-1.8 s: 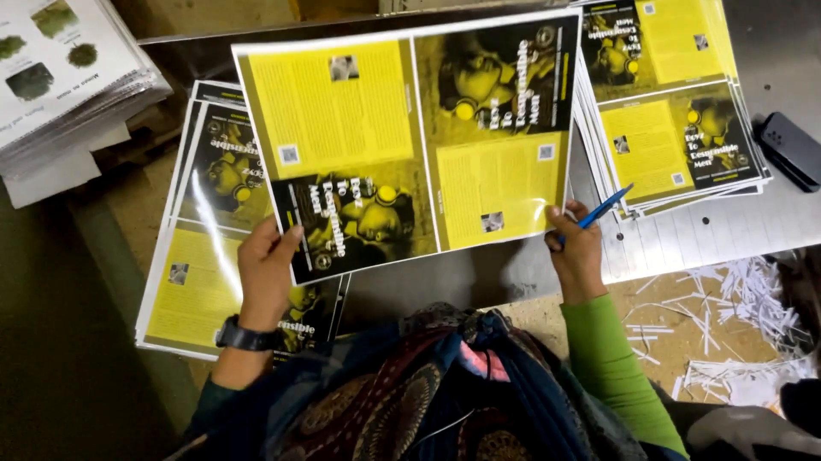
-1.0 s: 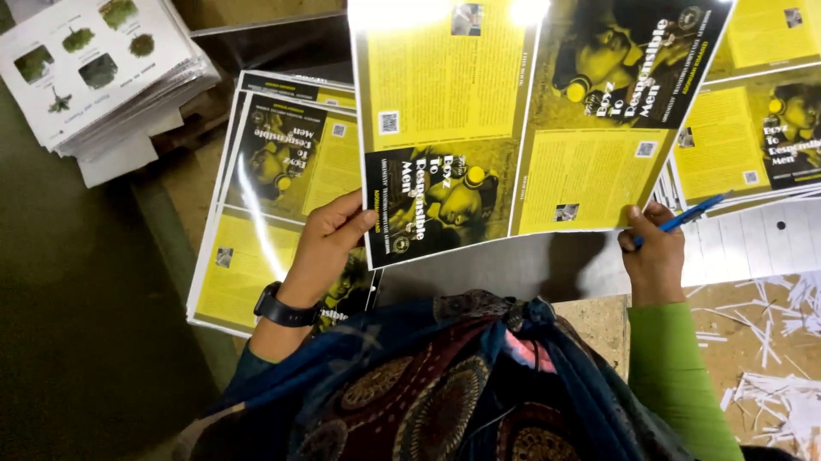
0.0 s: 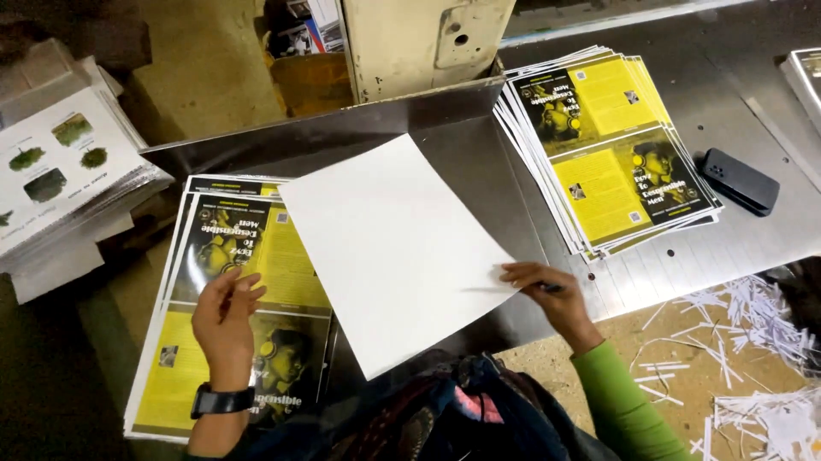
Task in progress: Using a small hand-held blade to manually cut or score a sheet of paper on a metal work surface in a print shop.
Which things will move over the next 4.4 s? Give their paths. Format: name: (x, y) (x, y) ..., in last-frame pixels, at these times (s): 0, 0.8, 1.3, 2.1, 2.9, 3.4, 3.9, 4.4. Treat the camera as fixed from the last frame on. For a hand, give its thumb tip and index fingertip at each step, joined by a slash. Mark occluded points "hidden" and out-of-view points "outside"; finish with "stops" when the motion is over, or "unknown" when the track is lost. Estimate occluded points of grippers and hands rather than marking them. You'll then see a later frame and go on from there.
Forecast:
blue utility knife: (549, 287) (552, 259) (448, 163) (438, 159) (447, 175) (456, 191) (467, 210) (479, 230)
left hand: (244, 284)/(241, 270) (430, 220)/(419, 157) (418, 200)/(422, 148) (414, 195)/(420, 149) (416, 201)/(422, 145) (413, 199)/(421, 149) (414, 194)/(422, 144) (418, 194)/(424, 142)
right hand: (521, 286)/(516, 287) (528, 271)/(531, 265) (447, 171)/(446, 154) (439, 167)/(434, 154) (450, 185)/(443, 172) (459, 203)/(453, 191) (471, 224)/(464, 211) (483, 242)/(476, 229)

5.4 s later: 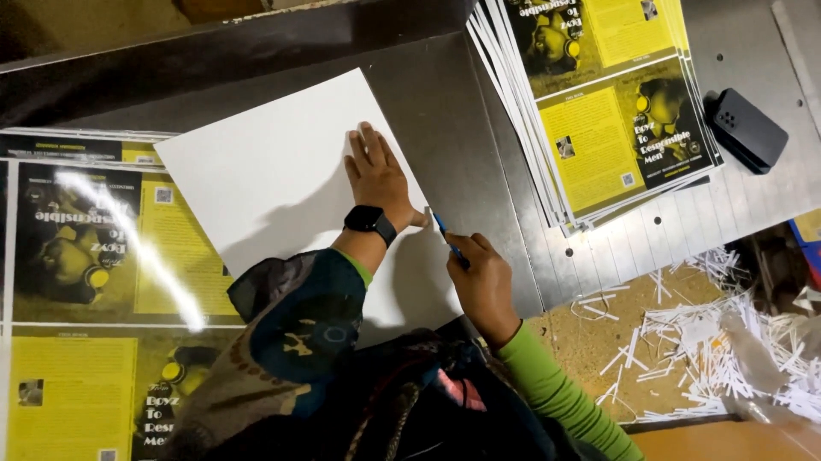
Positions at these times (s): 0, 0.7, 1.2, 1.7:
blue utility knife: (449, 238) (473, 286) (482, 298) (482, 302)
right hand: (456, 254)/(445, 239) (478, 305)/(469, 289) (489, 316)/(483, 299) (490, 318)/(485, 302)

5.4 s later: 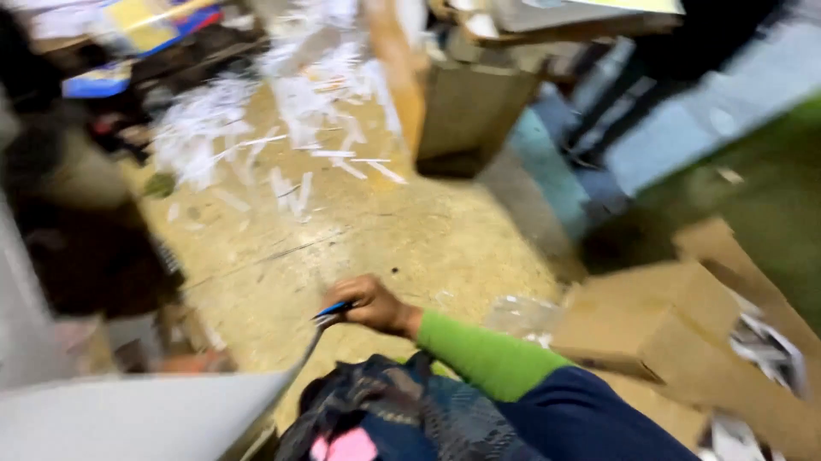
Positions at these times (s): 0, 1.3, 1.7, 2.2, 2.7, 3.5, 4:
yellow and black printed sheet with white back: (141, 416) outside (158, 451) outside outside (201, 399) (222, 369)
blue utility knife: (333, 310) (225, 309) (184, 297) (336, 232) (317, 251) (302, 249) (318, 241)
right hand: (323, 320)/(322, 316) (194, 338)/(194, 331) (151, 323)/(147, 314) (341, 251)/(331, 230) (299, 286)/(280, 251) (282, 283)/(287, 273) (296, 269)/(303, 261)

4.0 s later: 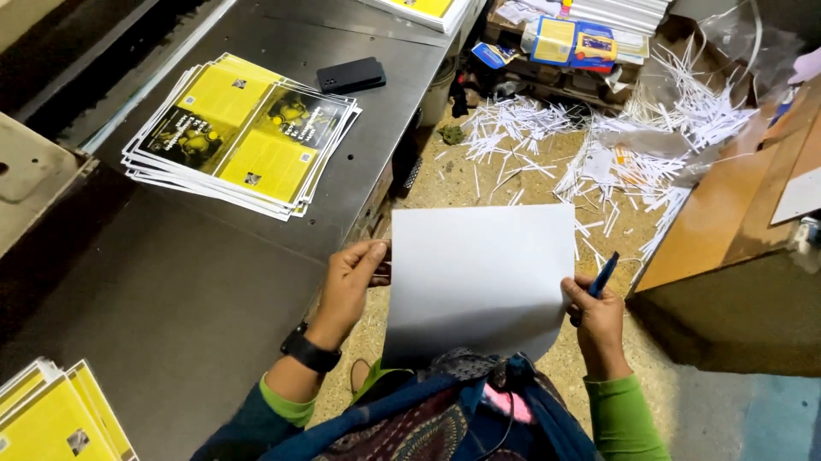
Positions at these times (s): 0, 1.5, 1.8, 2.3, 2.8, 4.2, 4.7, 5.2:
yellow and black printed sheet with white back: (477, 284) (498, 242) (493, 232) (464, 215) (360, 179) (82, 421) (122, 428) (129, 418)
blue utility knife: (600, 279) (640, 274) (631, 261) (611, 190) (462, 202) (236, 292) (229, 287) (153, 282)
left hand: (380, 240)/(393, 239) (411, 260)/(407, 246) (414, 257)/(409, 241) (365, 265)/(378, 260) (314, 258)/(318, 266) (189, 446)/(196, 429) (156, 328)/(132, 301) (170, 327)/(137, 291)
right hand: (562, 279)/(569, 279) (607, 254)/(618, 260) (599, 242)/(611, 245) (566, 186)/(577, 178) (407, 243)/(474, 176) (221, 320)/(214, 304) (238, 297)/(227, 290) (161, 289)/(148, 279)

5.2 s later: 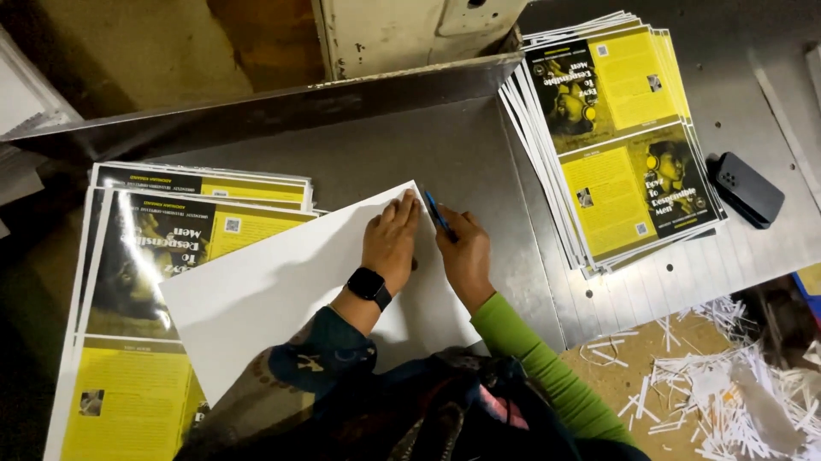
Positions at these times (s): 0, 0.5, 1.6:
left hand: (406, 259)/(416, 204) (403, 256)/(414, 203) (404, 241)/(416, 198)
right hand: (441, 231)/(440, 211) (433, 223)/(427, 205) (447, 248)/(439, 225)

